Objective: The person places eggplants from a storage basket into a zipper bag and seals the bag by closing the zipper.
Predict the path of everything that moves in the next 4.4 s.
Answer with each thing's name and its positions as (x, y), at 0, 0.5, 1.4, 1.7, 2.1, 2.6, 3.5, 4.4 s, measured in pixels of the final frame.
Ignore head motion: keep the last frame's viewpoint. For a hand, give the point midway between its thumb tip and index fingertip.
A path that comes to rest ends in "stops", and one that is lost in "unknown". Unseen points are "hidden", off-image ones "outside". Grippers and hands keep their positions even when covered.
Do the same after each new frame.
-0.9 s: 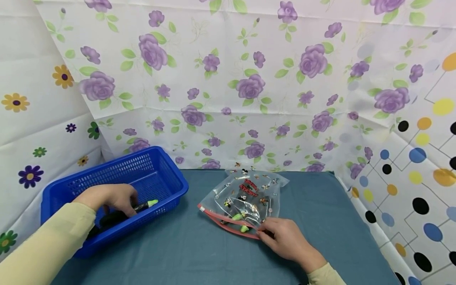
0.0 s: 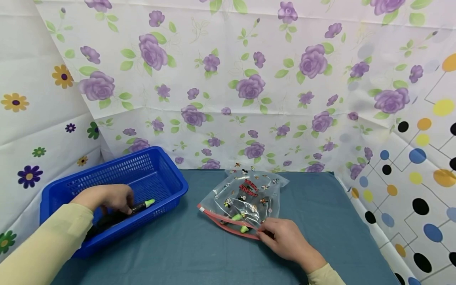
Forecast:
short dark eggplant with bright green stem: (131, 211) (130, 212) (134, 201) (135, 198) (139, 187) (146, 177) (169, 180) (187, 191)

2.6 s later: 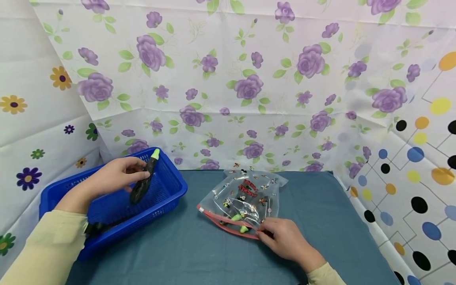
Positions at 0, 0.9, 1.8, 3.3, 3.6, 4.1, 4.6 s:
short dark eggplant with bright green stem: (145, 178) (168, 181) (186, 191) (209, 218) (210, 223) (210, 230) (207, 236)
left hand: (150, 170) (170, 173) (185, 180) (210, 205) (212, 210) (212, 216) (210, 223)

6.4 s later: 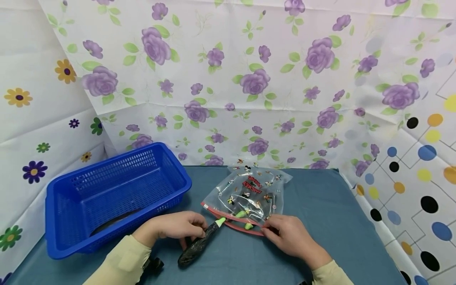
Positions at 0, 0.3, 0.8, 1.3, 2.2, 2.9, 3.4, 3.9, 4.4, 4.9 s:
short dark eggplant with bright green stem: (199, 244) (199, 243) (200, 241) (202, 236) (207, 232) (207, 232) (208, 232) (209, 232) (211, 230) (213, 229)
left hand: (205, 232) (205, 230) (206, 227) (207, 225) (211, 221) (212, 222) (211, 225) stops

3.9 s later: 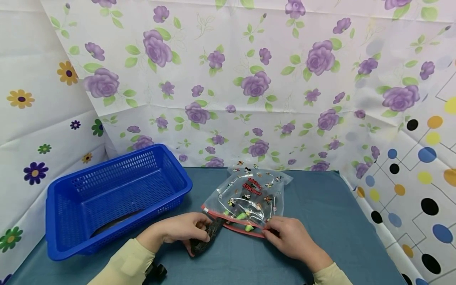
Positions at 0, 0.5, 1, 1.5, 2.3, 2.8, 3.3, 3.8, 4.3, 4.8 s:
short dark eggplant with bright green stem: (209, 234) (212, 232) (213, 230) (216, 228) (218, 224) (220, 221) (222, 218) (224, 215) (225, 213) (227, 210)
left hand: (210, 229) (210, 230) (212, 230) (208, 234) (209, 232) (209, 230) (211, 226) (211, 228) (214, 225) (215, 220)

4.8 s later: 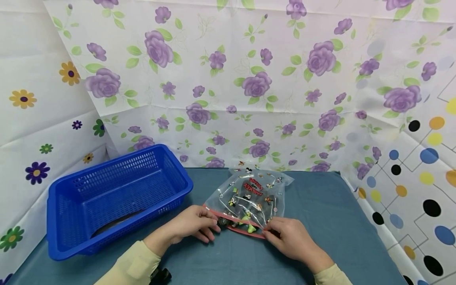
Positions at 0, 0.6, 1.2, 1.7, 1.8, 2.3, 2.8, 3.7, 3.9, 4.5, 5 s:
left hand: (216, 220) (216, 218) (216, 216) (215, 213) (214, 213) (211, 208) (196, 191) (169, 175) (166, 173) (163, 173) (161, 179)

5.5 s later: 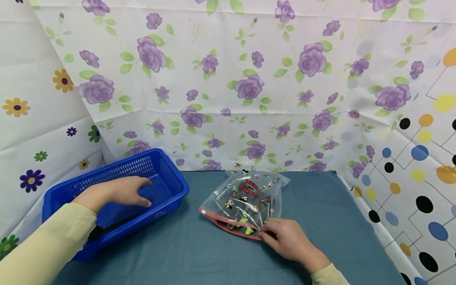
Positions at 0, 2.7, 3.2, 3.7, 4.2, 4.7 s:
long dark purple eggplant with pale stem: (115, 226) hidden hidden hidden (130, 208) (136, 197)

